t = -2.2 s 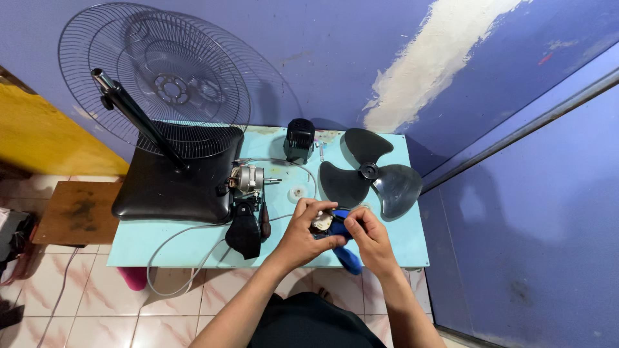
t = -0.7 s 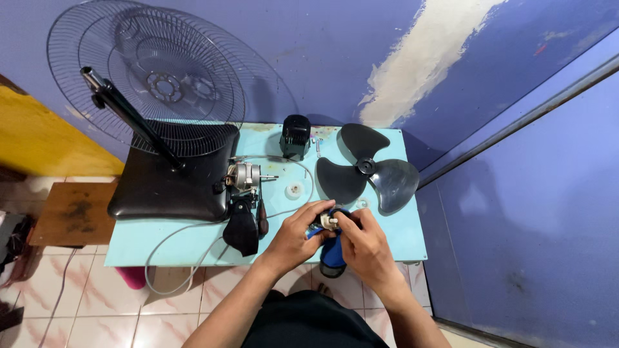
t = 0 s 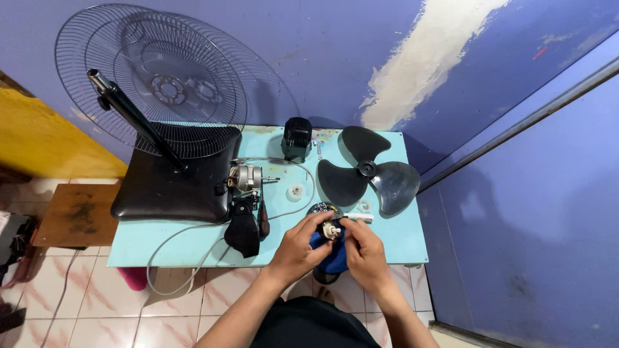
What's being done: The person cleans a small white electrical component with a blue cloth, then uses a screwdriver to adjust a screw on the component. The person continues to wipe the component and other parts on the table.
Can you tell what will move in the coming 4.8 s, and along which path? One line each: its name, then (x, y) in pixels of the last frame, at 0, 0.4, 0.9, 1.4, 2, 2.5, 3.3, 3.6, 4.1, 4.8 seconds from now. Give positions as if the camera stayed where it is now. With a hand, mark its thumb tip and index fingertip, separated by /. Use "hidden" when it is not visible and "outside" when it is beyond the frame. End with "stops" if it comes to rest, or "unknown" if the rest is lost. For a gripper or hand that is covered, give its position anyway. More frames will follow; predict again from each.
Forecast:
small white and metal electrical component: (330, 231) (331, 229) (331, 226) (330, 226) (328, 228) (324, 228) (328, 215) (326, 217) (323, 216) (330, 218)
blue and black cloth: (332, 257) (332, 255) (333, 254) (334, 252) (336, 254) (332, 250) (346, 240) (327, 243) (328, 246) (336, 245)
left hand: (329, 245)/(330, 212) (332, 243)/(330, 212) (332, 239)/(331, 209) (330, 240)/(332, 210) (329, 243)/(331, 211) (326, 239)/(327, 209) (331, 231)/(325, 195) (331, 233)/(330, 202) (328, 231)/(325, 203) (337, 234)/(333, 204)
right hand: (348, 236)/(342, 220) (348, 238)/(342, 220) (352, 232)/(345, 217) (351, 234)/(343, 217) (345, 237)/(337, 219) (347, 235)/(338, 219) (364, 230)/(356, 215) (345, 232)/(338, 212) (342, 228)/(340, 217) (338, 229)/(342, 215)

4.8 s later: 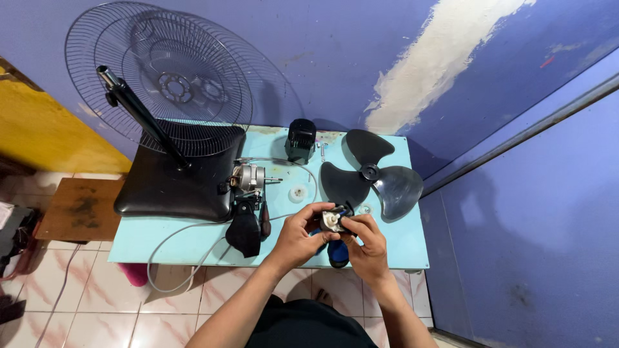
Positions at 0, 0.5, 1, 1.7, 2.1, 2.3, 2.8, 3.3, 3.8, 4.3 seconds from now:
small white and metal electrical component: (331, 220) (332, 216) (335, 228) (333, 237) (334, 231) (331, 219) (328, 211) (327, 213) (326, 211) (322, 215)
blue and black cloth: (337, 247) (332, 252) (340, 253) (334, 262) (336, 255) (342, 252) (330, 254) (322, 256) (330, 254) (325, 253)
left hand: (337, 237)/(334, 207) (337, 237)/(328, 207) (330, 242)/(328, 218) (322, 246)/(337, 218) (328, 246)/(336, 213) (327, 240)/(328, 198) (323, 230)/(324, 200) (320, 231)/(323, 200) (323, 230)/(322, 200) (317, 232)/(318, 206)
right hand: (339, 232)/(343, 218) (346, 231)/(350, 224) (342, 246)/(341, 220) (334, 253)/(335, 230) (343, 244)/(345, 228) (358, 230)/(357, 221) (333, 232)/(332, 222) (336, 232)/(335, 221) (337, 231)/(333, 219) (336, 234)/(330, 220)

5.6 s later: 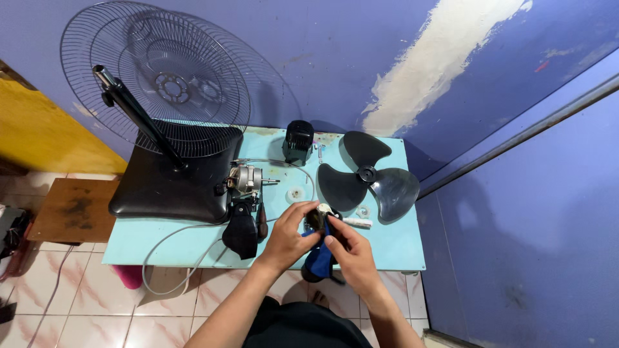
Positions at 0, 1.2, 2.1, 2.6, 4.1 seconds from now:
small white and metal electrical component: (321, 214) (322, 216) (332, 223) (329, 212) (336, 216)
blue and black cloth: (320, 256) (321, 250) (339, 241) (326, 245) (333, 248)
left hand: (318, 233)/(316, 202) (320, 234)/(316, 206) (327, 237)/(333, 203) (323, 219)/(328, 194) (336, 234)/(329, 198)
right hand: (327, 239)/(327, 219) (326, 231)/(329, 224) (342, 222)/(338, 214) (333, 226)/(333, 210) (353, 228)/(351, 223)

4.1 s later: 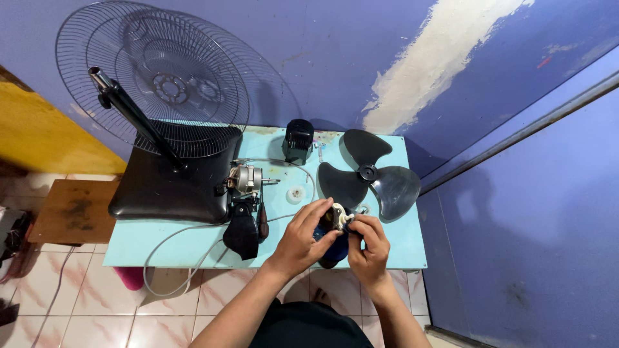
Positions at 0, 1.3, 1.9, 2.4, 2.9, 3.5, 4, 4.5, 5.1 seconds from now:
small white and metal electrical component: (337, 217) (327, 216) (326, 219) (324, 220) (327, 223) (334, 227) (337, 231) (336, 229) (327, 227)
blue and black cloth: (334, 248) (333, 247) (326, 248) (322, 255) (342, 244) (330, 263) stops
left hand: (337, 234)/(330, 199) (332, 232)/(316, 213) (325, 230)/(320, 228) (325, 235)/(314, 227) (336, 242)/(319, 215) (328, 247)/(332, 224) (332, 246)/(339, 232) (321, 244)/(334, 233) (326, 246)/(320, 221)
right hand: (353, 228)/(352, 223) (341, 233)/(340, 226) (339, 235)/(336, 226) (336, 238)/(335, 226) (367, 223)/(362, 216) (342, 234)/(344, 222) (341, 232)/(344, 226) (336, 227)/(337, 227) (344, 224)/(343, 227)

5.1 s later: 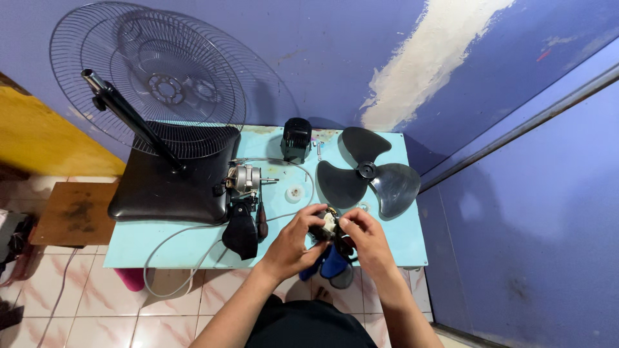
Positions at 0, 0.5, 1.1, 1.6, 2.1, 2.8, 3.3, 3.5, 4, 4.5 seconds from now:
small white and metal electrical component: (327, 225) (312, 217) (312, 224) (318, 229) (323, 229) (325, 220) (323, 214) (322, 213) (315, 221) (314, 224)
blue and black cloth: (333, 259) (328, 250) (343, 242) (329, 242) (321, 224) (325, 247) (329, 236) (334, 248) (341, 235) (344, 240)
left hand: (326, 245)/(320, 220) (314, 232)/(305, 206) (297, 220)/(319, 201) (306, 219)/(326, 215) (324, 232)/(332, 211) (326, 221)/(328, 206) (324, 223)/(326, 202) (316, 218)/(322, 201) (307, 223)/(323, 206) (305, 230)/(321, 211)
right hand: (344, 222)/(344, 225) (342, 233)/(349, 225) (363, 216)/(366, 220) (321, 250)/(336, 221) (328, 237)/(345, 216) (329, 230)/(342, 218) (344, 228)/(355, 211) (349, 225)/(354, 212) (347, 237)/(349, 215) (357, 224)/(365, 222)

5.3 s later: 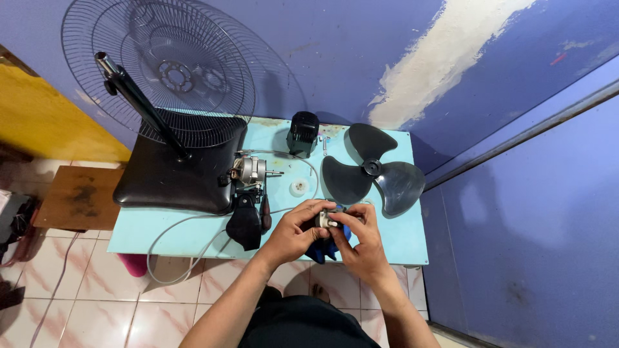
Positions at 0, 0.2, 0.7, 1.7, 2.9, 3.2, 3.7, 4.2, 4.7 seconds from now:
blue and black cloth: (327, 244) (326, 243) (328, 240) (334, 247) (332, 248) (336, 243) (325, 243) (326, 244) (329, 231)
right hand: (333, 230)/(333, 215) (332, 226)/(336, 217) (337, 225)/(339, 217) (342, 229)/(338, 220) (345, 220)/(353, 217) (345, 227)/(343, 220) (333, 240)/(337, 220) (328, 239)/(336, 219) (339, 229)/(348, 220)

